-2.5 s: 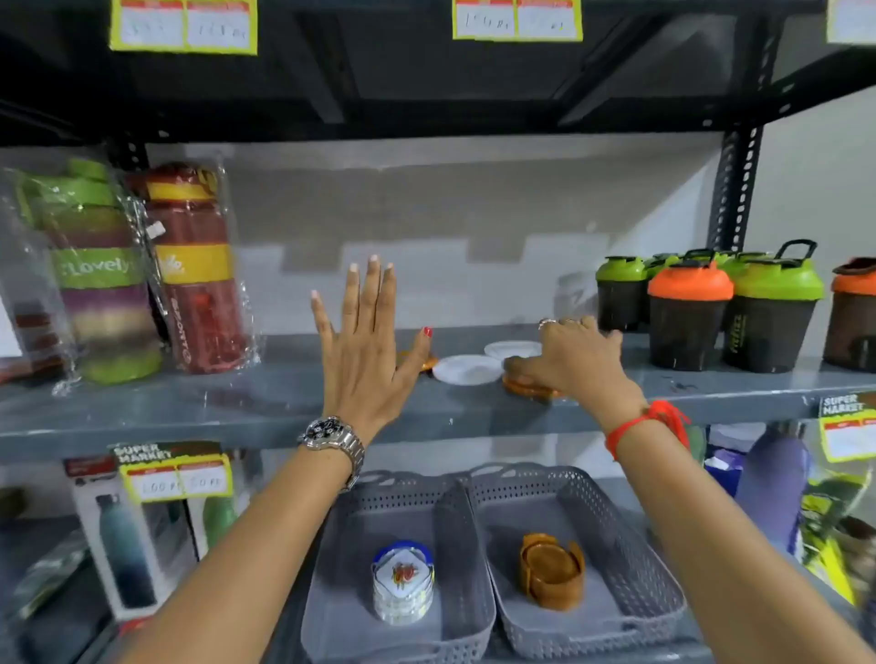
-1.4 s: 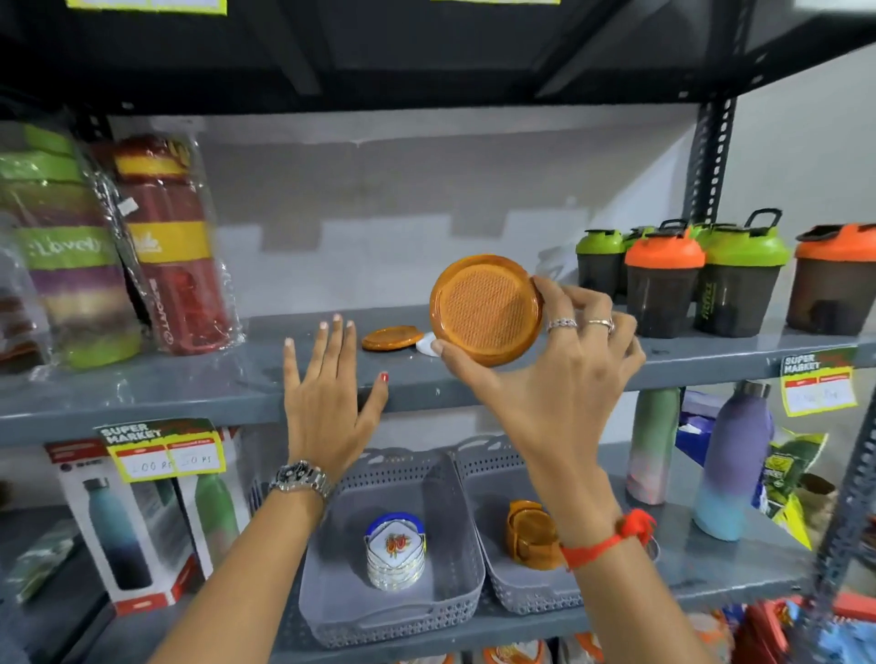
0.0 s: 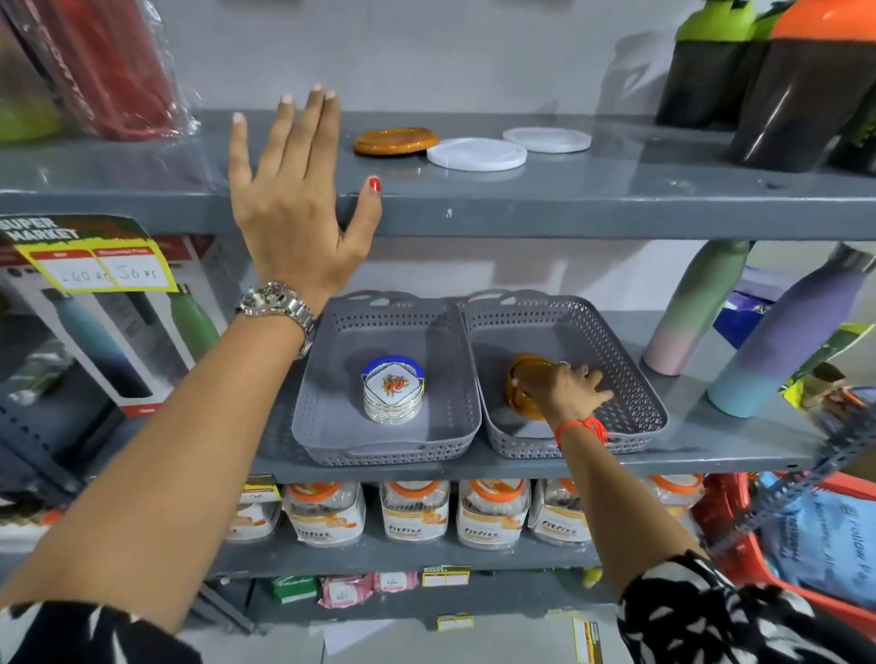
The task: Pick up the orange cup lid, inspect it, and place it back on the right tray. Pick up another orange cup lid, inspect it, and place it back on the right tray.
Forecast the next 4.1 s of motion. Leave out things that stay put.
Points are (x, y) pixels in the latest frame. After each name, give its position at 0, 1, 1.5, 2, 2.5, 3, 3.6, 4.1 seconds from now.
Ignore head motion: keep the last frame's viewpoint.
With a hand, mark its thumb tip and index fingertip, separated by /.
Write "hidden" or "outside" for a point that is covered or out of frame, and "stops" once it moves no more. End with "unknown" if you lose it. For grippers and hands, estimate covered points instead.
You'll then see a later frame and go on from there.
orange cup lid: (396, 141) (396, 141) (373, 131) outside hidden hidden (539, 350) (531, 374)
left hand: (369, 162)/(323, 86) (365, 163)/(317, 91) (367, 168)/(324, 98) (366, 166)/(324, 101) (368, 167)/(323, 109) (366, 169)/(323, 103) (362, 166)/(321, 95) (364, 165)/(327, 96)
right hand: (514, 379)/(559, 379) (388, 126)/(456, 113) (348, 144)/(414, 132) (413, 4)/outside unknown

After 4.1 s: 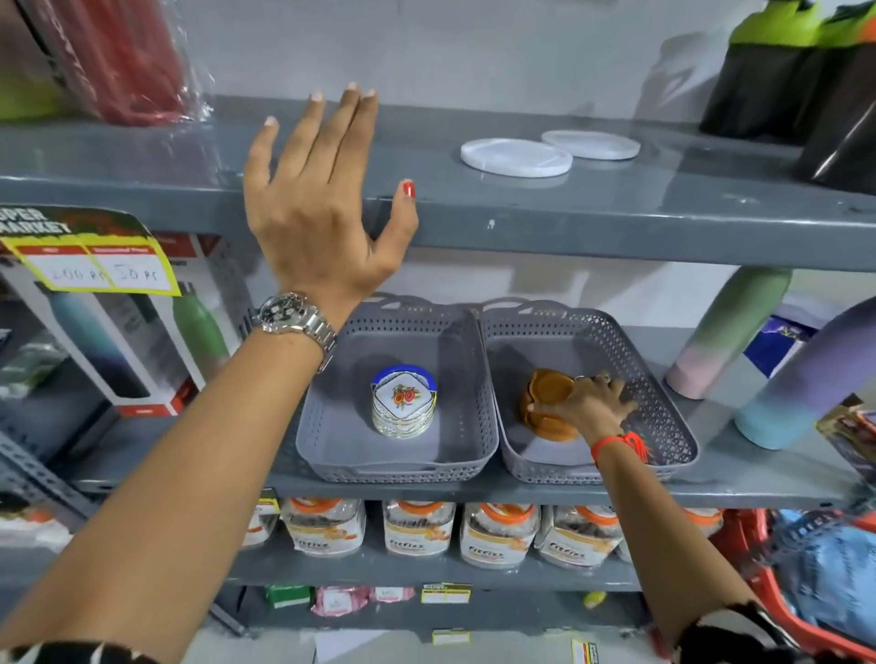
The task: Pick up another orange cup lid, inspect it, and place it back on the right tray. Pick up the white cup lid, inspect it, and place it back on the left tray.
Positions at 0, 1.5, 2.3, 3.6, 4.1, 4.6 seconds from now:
white floral cup lid: (516, 157) (507, 43) hidden (444, 376) (393, 405) (396, 397)
right hand: (529, 407)/(580, 386) (454, 101)/(569, 35) unknown

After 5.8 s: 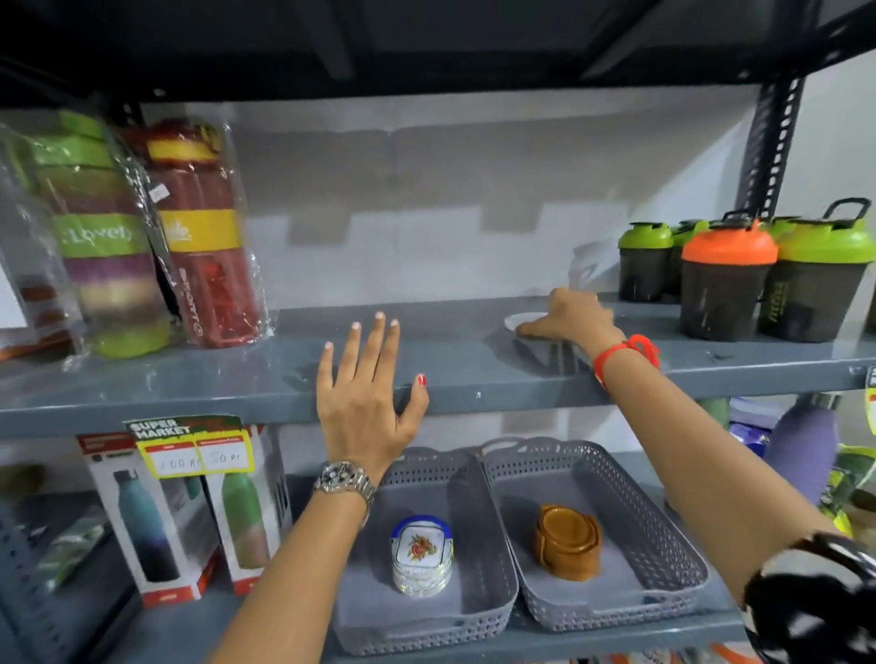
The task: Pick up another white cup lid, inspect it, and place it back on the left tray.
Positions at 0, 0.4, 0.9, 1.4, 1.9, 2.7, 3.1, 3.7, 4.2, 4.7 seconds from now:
white floral cup lid: (527, 323) (530, 325) (503, 266) (505, 248) (538, 250) (442, 497) (430, 541) (420, 555) (418, 554) (415, 544)
right hand: (513, 328)/(552, 316) (501, 330)/(544, 315) (474, 310)/(529, 246) (470, 300)/(536, 233) (589, 260)/(524, 246) (474, 472)/(427, 493) (451, 521)/(428, 543) (409, 558)/(408, 540) (400, 587)/(460, 517) (419, 582)/(436, 533)

